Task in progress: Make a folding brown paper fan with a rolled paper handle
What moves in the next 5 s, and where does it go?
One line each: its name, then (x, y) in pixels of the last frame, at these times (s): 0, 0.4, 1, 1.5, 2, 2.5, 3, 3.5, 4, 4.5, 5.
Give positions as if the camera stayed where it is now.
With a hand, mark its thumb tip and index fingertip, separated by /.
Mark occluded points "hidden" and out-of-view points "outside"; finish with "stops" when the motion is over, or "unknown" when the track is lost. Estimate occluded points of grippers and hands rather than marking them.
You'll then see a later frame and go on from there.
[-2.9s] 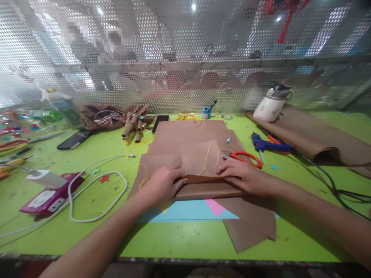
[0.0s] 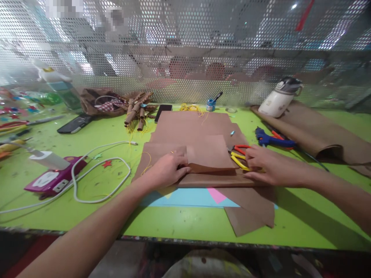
left hand: (190, 169)/(185, 174) (190, 168)/(185, 173) (189, 169)/(189, 163) (190, 170)/(191, 172) stops
right hand: (246, 175)/(256, 176) (223, 174)/(218, 167) (208, 164)/(214, 170) (211, 164)/(208, 165) (203, 173)/(203, 174) (201, 172)/(203, 173) (208, 172)/(214, 177) (213, 170)/(215, 177) (212, 171)/(209, 175) (201, 172)/(205, 174) (209, 171)/(213, 174)

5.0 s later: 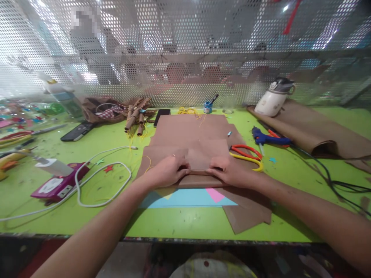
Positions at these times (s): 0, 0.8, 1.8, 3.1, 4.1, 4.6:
right hand: (207, 171)/(211, 175) (233, 175)/(231, 178) (238, 169)/(232, 173) (235, 167)/(240, 174) (240, 166)/(239, 169) (221, 171)/(222, 176)

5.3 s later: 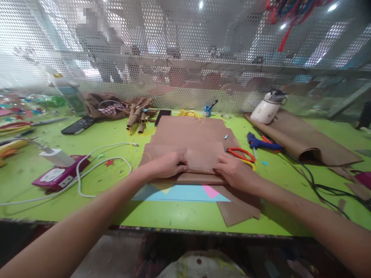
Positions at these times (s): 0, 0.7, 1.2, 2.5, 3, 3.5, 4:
left hand: (187, 168)/(185, 173) (187, 166)/(187, 170) (188, 167)/(188, 169) (190, 165)/(186, 168) (188, 163)/(186, 167) stops
right hand: (218, 169)/(218, 175) (213, 172)/(214, 175) (212, 170)/(211, 174) (217, 165)/(220, 170) (220, 165)/(221, 169) (224, 167)/(220, 167) (222, 163)/(223, 167)

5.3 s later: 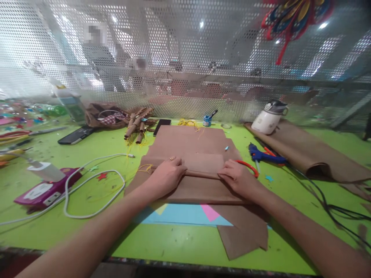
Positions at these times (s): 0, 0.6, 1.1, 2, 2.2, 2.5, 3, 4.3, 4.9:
small brown paper sheet (fan handle): (203, 166) (202, 168) (202, 167) (203, 170) (202, 172) (202, 173) (200, 172) (199, 172) (196, 170)
right hand: (221, 173)/(219, 178) (221, 177)/(220, 181) (220, 172)/(222, 178) (218, 176)/(218, 177) (218, 176)/(218, 180) (213, 178)/(211, 178) (213, 177)/(212, 179) (208, 173)/(209, 176) (205, 173)/(205, 175)

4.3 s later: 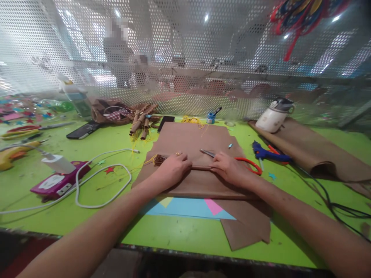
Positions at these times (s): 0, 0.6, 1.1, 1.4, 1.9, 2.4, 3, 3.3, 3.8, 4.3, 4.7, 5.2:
small brown paper sheet (fan handle): (203, 168) (200, 166) (194, 169) (200, 170) (194, 169) (192, 162) (197, 170) (198, 170) (195, 169) (197, 168) stops
pleated brown paper fan with yellow string: (161, 161) (160, 161) (175, 165) (156, 151) (145, 147) (151, 132) (174, 124) (174, 124) (176, 119) (183, 117) (185, 114) (190, 113)
left hand: (191, 167)/(187, 170) (190, 166)/(189, 168) (177, 152)/(178, 153) (191, 172)/(192, 172) (200, 168)/(201, 167) (190, 161)/(190, 159) (191, 150)/(192, 149) (189, 152)/(192, 152) (195, 160)/(197, 159) (197, 161)/(199, 163) stops
right hand: (212, 168)/(212, 172) (208, 168)/(208, 171) (208, 171)/(210, 174) (215, 170)/(215, 175) (208, 177)/(206, 180) (204, 178)/(204, 180) (198, 185)/(200, 196) (195, 183)/(200, 196) (194, 185)/(197, 200) (195, 185)/(196, 199) (195, 187)/(197, 202) (193, 183)/(192, 195)

